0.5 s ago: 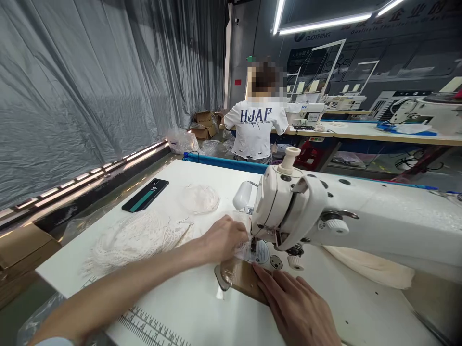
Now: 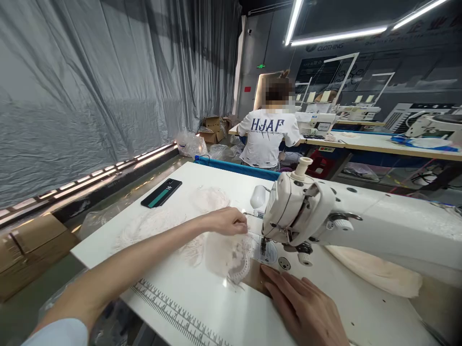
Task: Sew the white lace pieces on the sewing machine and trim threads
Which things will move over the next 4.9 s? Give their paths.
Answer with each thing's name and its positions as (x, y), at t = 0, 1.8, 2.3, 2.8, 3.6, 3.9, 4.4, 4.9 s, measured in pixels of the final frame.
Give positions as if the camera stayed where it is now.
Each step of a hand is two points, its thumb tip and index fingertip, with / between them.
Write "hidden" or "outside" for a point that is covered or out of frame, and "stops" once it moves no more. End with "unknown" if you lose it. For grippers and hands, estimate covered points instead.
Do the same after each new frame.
white lace piece: (231, 256) hidden outside outside outside outside outside outside
left hand: (247, 232)/(242, 236) outside outside outside outside outside outside outside

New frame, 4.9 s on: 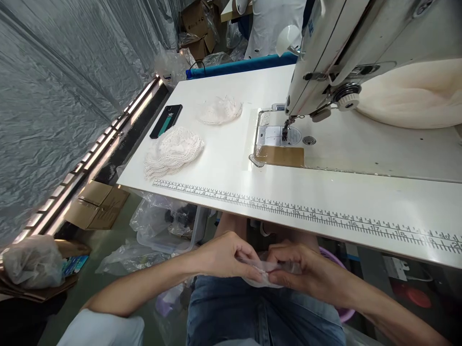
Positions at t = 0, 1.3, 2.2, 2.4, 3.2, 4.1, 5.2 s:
white lace piece: (264, 274) (259, 278) (263, 282) (263, 281) (277, 278) (273, 284) (297, 304)
left hand: (267, 282)/(264, 274) (258, 289)/(260, 275) (263, 287)/(262, 280) (264, 288)/(261, 277) (271, 277)/(267, 272) (274, 281)/(275, 282) (317, 301)/(302, 295)
right hand: (266, 276)/(276, 287) (270, 287)/(274, 295) (269, 291)/(275, 295) (267, 286)/(279, 294) (284, 285)/(297, 298) (272, 284)/(280, 292) (320, 318)/(321, 310)

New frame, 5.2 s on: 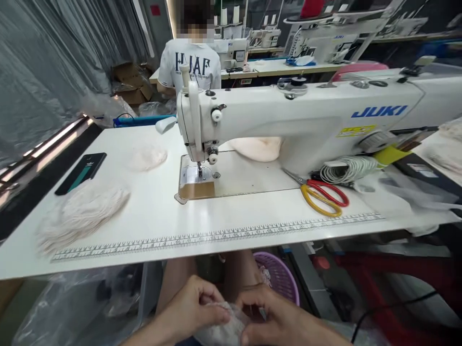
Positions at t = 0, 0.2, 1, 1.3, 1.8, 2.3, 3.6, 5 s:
white lace piece: (224, 327) (227, 292) (219, 302) (222, 312) (224, 314) (221, 321) (215, 321) (214, 328)
left hand: (236, 314)/(230, 314) (227, 287)/(229, 291) (203, 295)/(213, 262) (199, 298)/(219, 294) (217, 313)/(219, 321) (216, 323)/(220, 318) (199, 333)/(210, 325) (213, 338)/(216, 328)
right hand: (236, 330)/(242, 320) (237, 308)/(238, 295) (220, 293)/(232, 305) (229, 303)/(240, 315) (226, 311)/(233, 321) (222, 315)/(225, 322) (221, 303)/(230, 315) (214, 325)/(226, 333)

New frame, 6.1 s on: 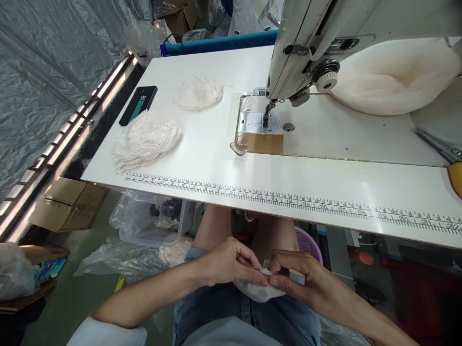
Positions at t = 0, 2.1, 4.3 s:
white lace piece: (263, 284) (265, 277) (263, 273)
left hand: (276, 292)/(265, 279) (280, 282)/(278, 269) (277, 276)/(274, 268)

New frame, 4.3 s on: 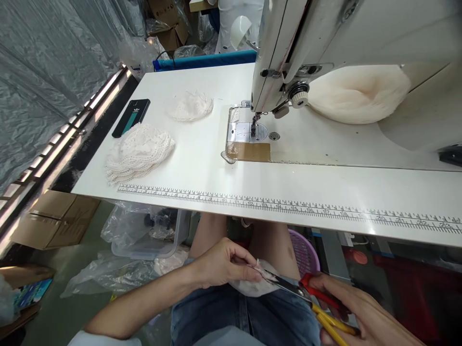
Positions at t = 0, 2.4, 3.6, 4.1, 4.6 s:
white lace piece: (256, 280) (252, 277) (245, 269) (201, 231) (163, 128)
red and yellow scissors: hidden (317, 290) hidden (382, 190) (382, 190)
left hand: (268, 282)/(266, 274) (265, 283)/(263, 273) (258, 265)/(256, 259) (198, 217)/(207, 195) (113, 126)/(146, 120)

